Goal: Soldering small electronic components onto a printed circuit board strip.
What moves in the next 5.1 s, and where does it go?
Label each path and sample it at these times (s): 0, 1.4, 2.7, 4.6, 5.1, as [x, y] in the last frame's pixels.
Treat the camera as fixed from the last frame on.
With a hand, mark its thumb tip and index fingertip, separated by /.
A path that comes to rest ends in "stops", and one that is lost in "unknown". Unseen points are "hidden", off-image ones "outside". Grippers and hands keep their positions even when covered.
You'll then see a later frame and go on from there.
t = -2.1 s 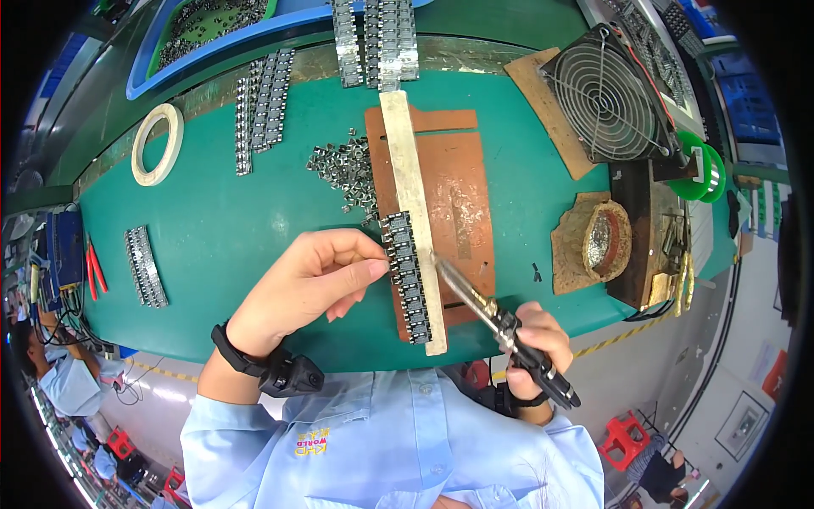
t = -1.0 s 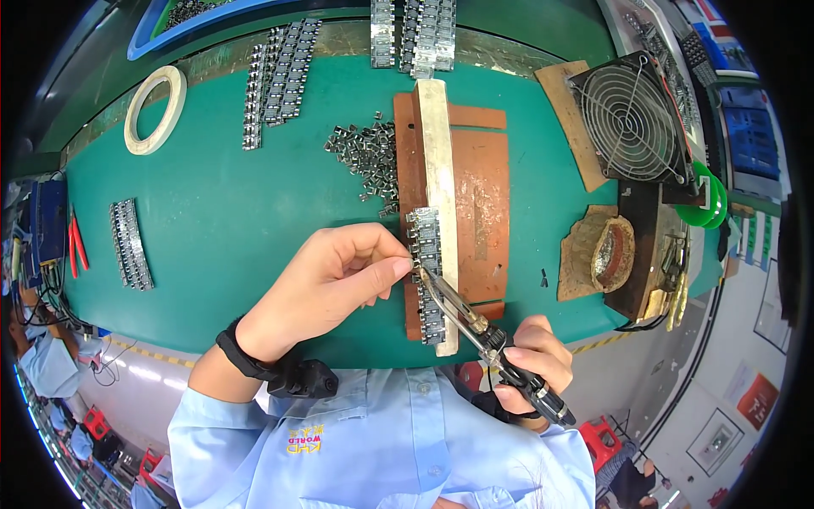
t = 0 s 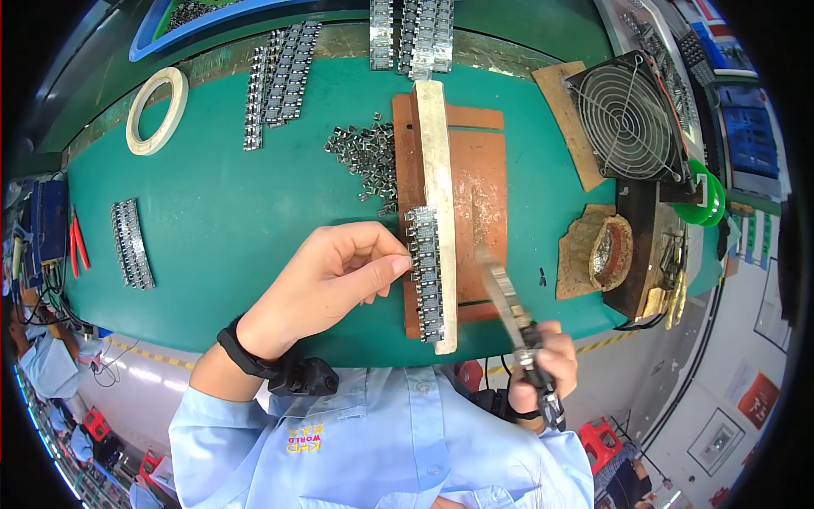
soldering iron: [527, 341] [532, 303] [529, 305] [484, 358] [484, 355]
small metal connector: hidden hidden [387, 290] hidden [413, 286]
left hand: [407, 264]/[403, 274] [361, 224]/[363, 208] [378, 294]/[384, 280] unknown
right hand: [504, 387]/[540, 352] [512, 354]/[548, 315] [502, 351]/[544, 318] [476, 398]/[509, 366] [478, 397]/[509, 364]

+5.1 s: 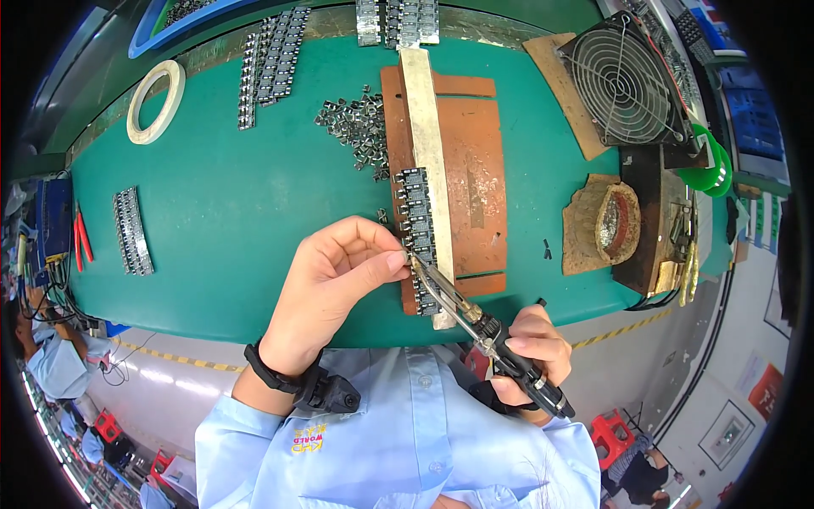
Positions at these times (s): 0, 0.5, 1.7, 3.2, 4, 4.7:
soldering iron: [488, 332] [491, 337] [543, 296] [529, 301] [516, 339] [517, 340]
small metal connector: hidden hidden [360, 238] [389, 274] [407, 271] [408, 270]
left hand: [398, 256]/[399, 251] [399, 255]/[400, 251] [336, 246]/[333, 236] [378, 276]/[380, 266] [398, 271]/[395, 267] [401, 269]/[397, 268]
right hand: [482, 378]/[515, 340] [487, 383]/[519, 345] [513, 347]/[550, 312] [498, 347]/[538, 317] [498, 386]/[529, 352] [499, 388]/[530, 352]

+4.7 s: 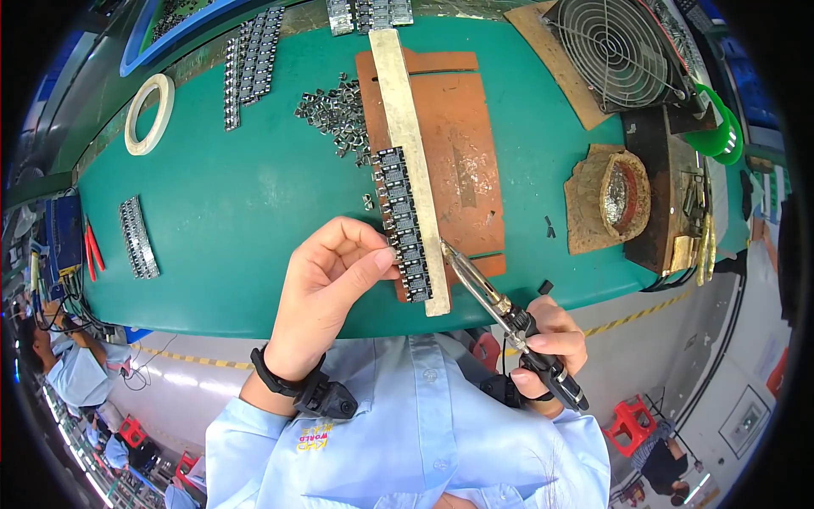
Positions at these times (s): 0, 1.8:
soldering iron: [519, 326] [487, 335]
right hand: [501, 378]/[533, 339] [477, 378]/[500, 351]

